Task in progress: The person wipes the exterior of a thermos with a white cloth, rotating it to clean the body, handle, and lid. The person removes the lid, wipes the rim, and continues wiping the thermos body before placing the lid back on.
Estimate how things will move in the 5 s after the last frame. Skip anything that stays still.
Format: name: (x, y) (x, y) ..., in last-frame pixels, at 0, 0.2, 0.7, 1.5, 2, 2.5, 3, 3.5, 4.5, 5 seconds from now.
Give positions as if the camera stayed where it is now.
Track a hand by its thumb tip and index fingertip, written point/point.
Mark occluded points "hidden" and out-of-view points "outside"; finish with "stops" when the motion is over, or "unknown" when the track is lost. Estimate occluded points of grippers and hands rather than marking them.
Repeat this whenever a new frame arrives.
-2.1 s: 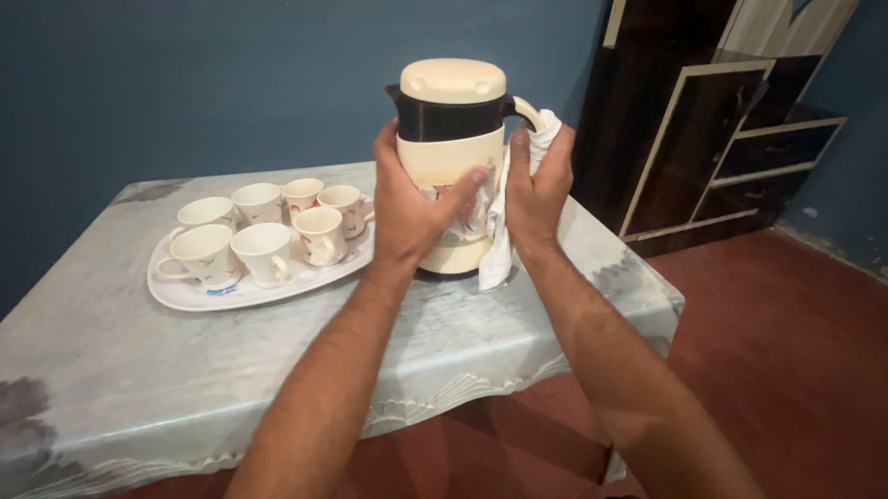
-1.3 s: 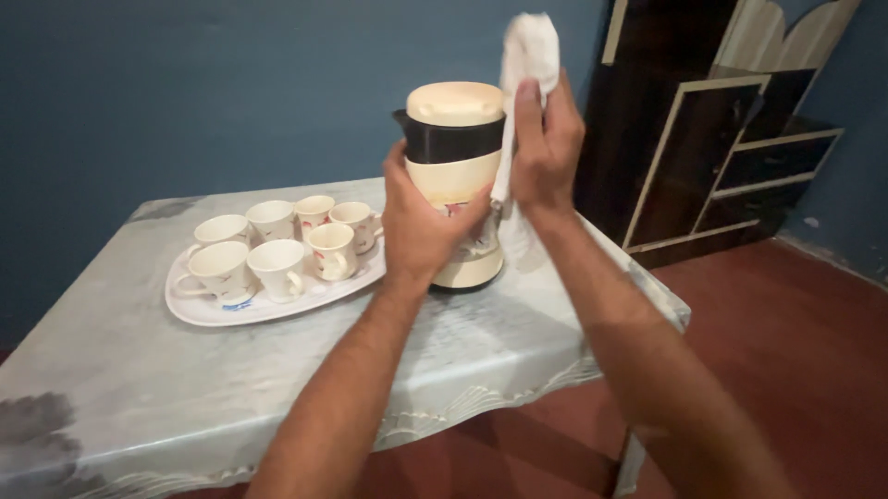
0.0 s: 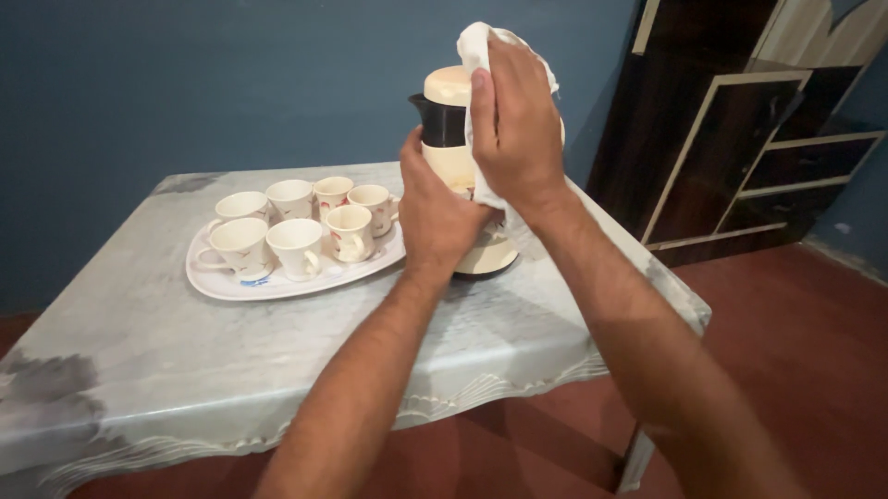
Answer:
cream and black thermos: (463, 172) (465, 171) (467, 167) (471, 171) (470, 171) (470, 167) (476, 164) (500, 170) (500, 184) (495, 186)
white cloth: (480, 69) (493, 91) (503, 160) (501, 247) (518, 173) (513, 161) (507, 189) (505, 182) (542, 199) (519, 207)
left hand: (507, 196)/(418, 129) (485, 176)/(416, 124) (493, 171)/(414, 122) (513, 169)/(413, 125) (504, 163)/(415, 123) (497, 158)/(409, 124) (460, 158)/(416, 121) (453, 148)/(419, 129) (474, 172)/(427, 123) (488, 172)/(435, 138)
right hand: (482, 78)/(484, 43) (491, 108)/(501, 66) (500, 214)/(508, 147) (516, 232)/(533, 214) (512, 188)/(519, 145) (520, 155)/(523, 120) (506, 196)/(515, 151) (477, 185)/(550, 111) (526, 204)/(527, 128) (513, 182)/(512, 148)

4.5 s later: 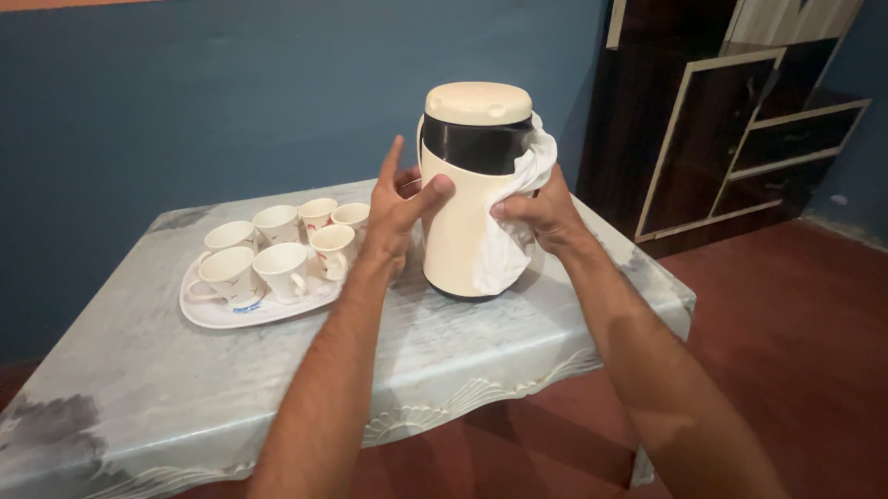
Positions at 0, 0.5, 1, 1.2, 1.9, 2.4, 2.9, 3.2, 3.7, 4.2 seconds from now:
cream and black thermos: (473, 191) (469, 194) (458, 190) (464, 186) (468, 175) (461, 159) (439, 142) (442, 142) stops
white cloth: (513, 202) (494, 211) (477, 221) (476, 233) (495, 213) (492, 219) (528, 196) (517, 206) (525, 196) (521, 197)
left hand: (446, 182)/(400, 138) (457, 181)/(409, 152) (448, 172)/(403, 154) (454, 172)/(400, 152) (453, 174)/(418, 161) (450, 175)/(408, 153) (405, 158)/(384, 156) (425, 158)/(390, 155) (437, 163)/(401, 151) (431, 159)/(395, 148)
right hand: (496, 208)/(493, 135) (486, 189)/(483, 156) (448, 232)/(508, 148) (434, 259)/(508, 165) (488, 198)/(510, 160) (518, 174)/(501, 190) (522, 149)/(484, 159) (523, 166)/(495, 177) (534, 157)/(497, 161) (524, 161)/(503, 161)

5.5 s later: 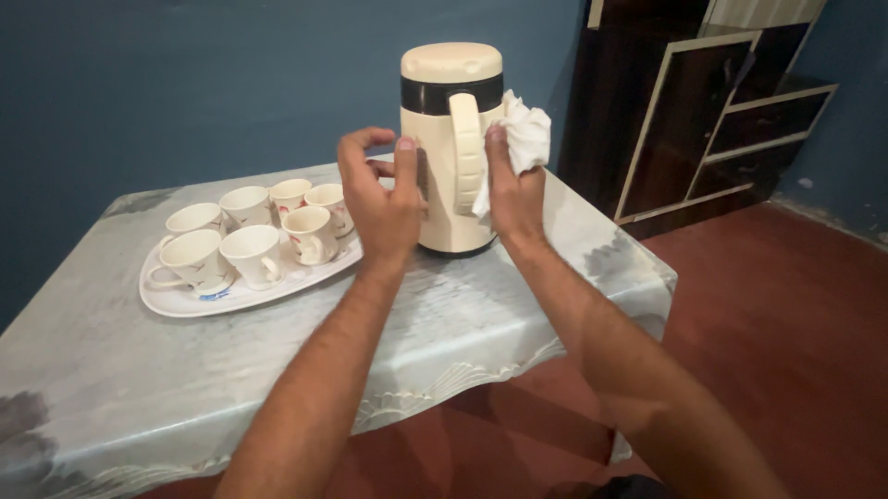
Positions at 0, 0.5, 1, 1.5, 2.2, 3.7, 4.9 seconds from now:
cream and black thermos: (451, 150) (446, 150) (436, 149) (428, 151) (423, 150) (419, 149) (414, 156)
white cloth: (520, 141) (545, 129) (509, 106) (513, 123) (485, 112) (476, 111) (482, 187)
left hand: (409, 138)/(391, 135) (435, 145)/(369, 126) (460, 152)/(377, 137) (452, 150)/(374, 136) (458, 151)/(377, 135) (461, 149)/(371, 138) (453, 146)/(362, 143)
right hand: (495, 132)/(485, 124) (532, 114)/(528, 99) (476, 103)/(474, 99) (563, 78)/(493, 65) (472, 119)/(497, 108) (466, 110)/(481, 80) (467, 167)/(463, 141)

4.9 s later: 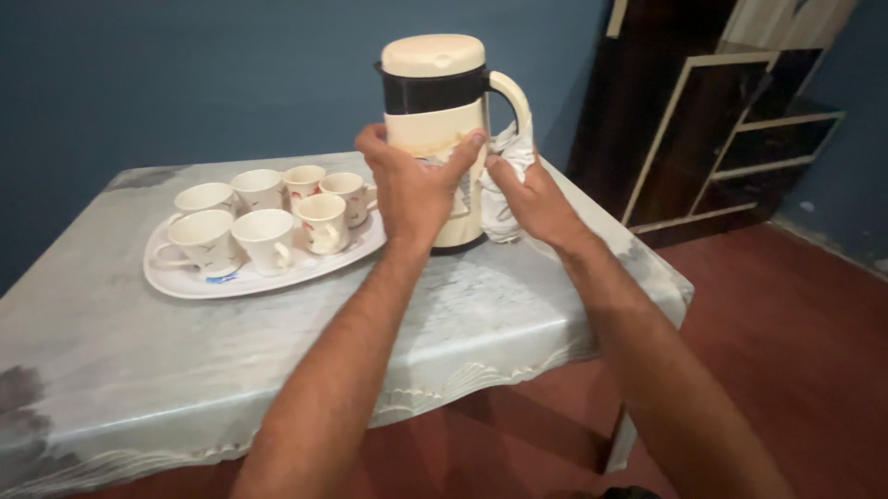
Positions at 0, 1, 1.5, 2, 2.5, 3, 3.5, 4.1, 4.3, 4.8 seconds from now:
cream and black thermos: (438, 146) (448, 144) (451, 139) (451, 141) (452, 144) (447, 140) (457, 143) (451, 142) stops
white cloth: (504, 183) (515, 200) (513, 189) (508, 185) (518, 170) (511, 185) (511, 196) (508, 189) (510, 185) (507, 194)
left hand: (481, 138)/(385, 128) (488, 158)/(490, 133) (486, 171)/(475, 165) (443, 143)/(432, 159) (461, 140)/(450, 152) (449, 185)/(432, 187) (451, 185)/(440, 193) (448, 210)/(438, 195) (453, 199)/(437, 200) (460, 196)/(437, 199)
right hand: (491, 161)/(487, 134) (497, 186)/(487, 152) (491, 201)/(516, 126) (518, 185)/(536, 118) (507, 180)/(502, 150) (518, 181)/(505, 158) (504, 187)/(507, 159) (491, 189)/(502, 143) (490, 207)/(501, 130) (488, 198)/(494, 141)

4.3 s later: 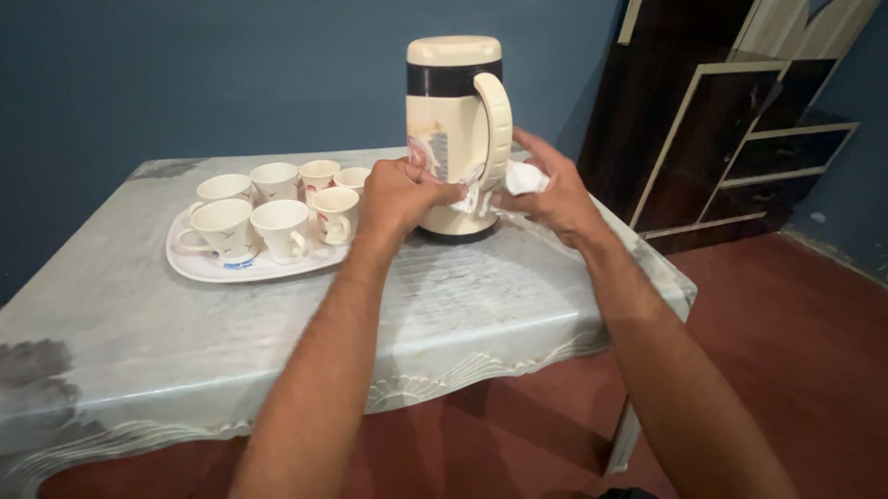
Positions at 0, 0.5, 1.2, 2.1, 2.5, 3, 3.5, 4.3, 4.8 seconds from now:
white cloth: (513, 184) (511, 193) (505, 194) (507, 207) (520, 195) (553, 149) (508, 73) (432, 42) (424, 32)
left hand: (458, 197)/(443, 198) (466, 195)/(443, 197) (474, 158)/(402, 129) (485, 174)/(385, 127) (485, 185)/(410, 125) (486, 182)/(420, 121) (490, 187)/(428, 118) (485, 181)/(409, 111) (486, 181)/(407, 108)
right hand: (494, 205)/(507, 132) (492, 196)/(500, 143) (502, 193)/(493, 165) (511, 182)/(494, 176) (527, 158)/(513, 163) (556, 141)/(567, 123) (514, 112)/(507, 57) (417, 38)/(431, 73) (427, 34)/(436, 46)

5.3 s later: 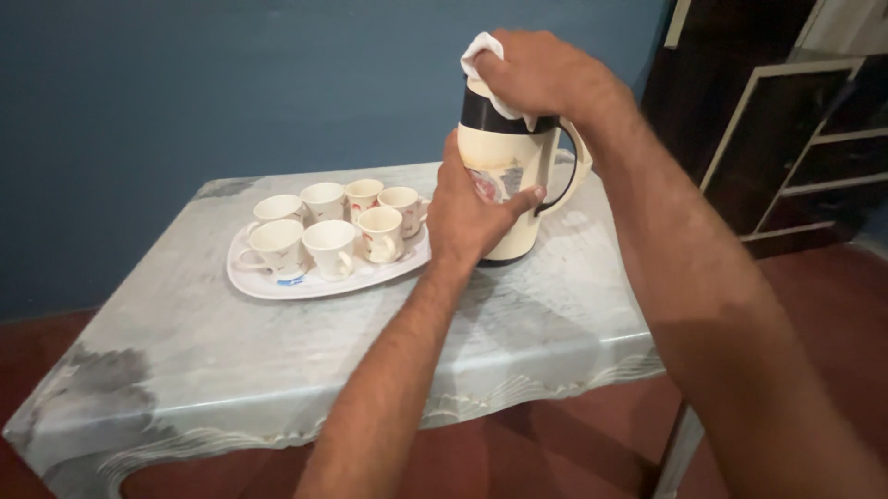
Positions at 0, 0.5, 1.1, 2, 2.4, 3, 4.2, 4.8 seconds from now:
white cloth: (483, 61) (482, 41) (482, 53) (515, 72) (582, 66) (567, 181) (569, 193) (566, 156)
left hand: (543, 194)/(475, 128) (543, 192)/(461, 122) (542, 191)/(464, 128) (540, 196)/(459, 127) (542, 188)/(451, 141) (538, 190)/(455, 136) (519, 159)/(465, 140) (516, 155)/(475, 133)
right hand: (479, 52)/(488, 55) (488, 46)/(495, 51) (480, 50)/(501, 76) (508, 70)/(517, 44) (557, 43)/(567, 18) (551, 155)/(536, 156) (572, 137)/(573, 136) (566, 123)/(561, 112)

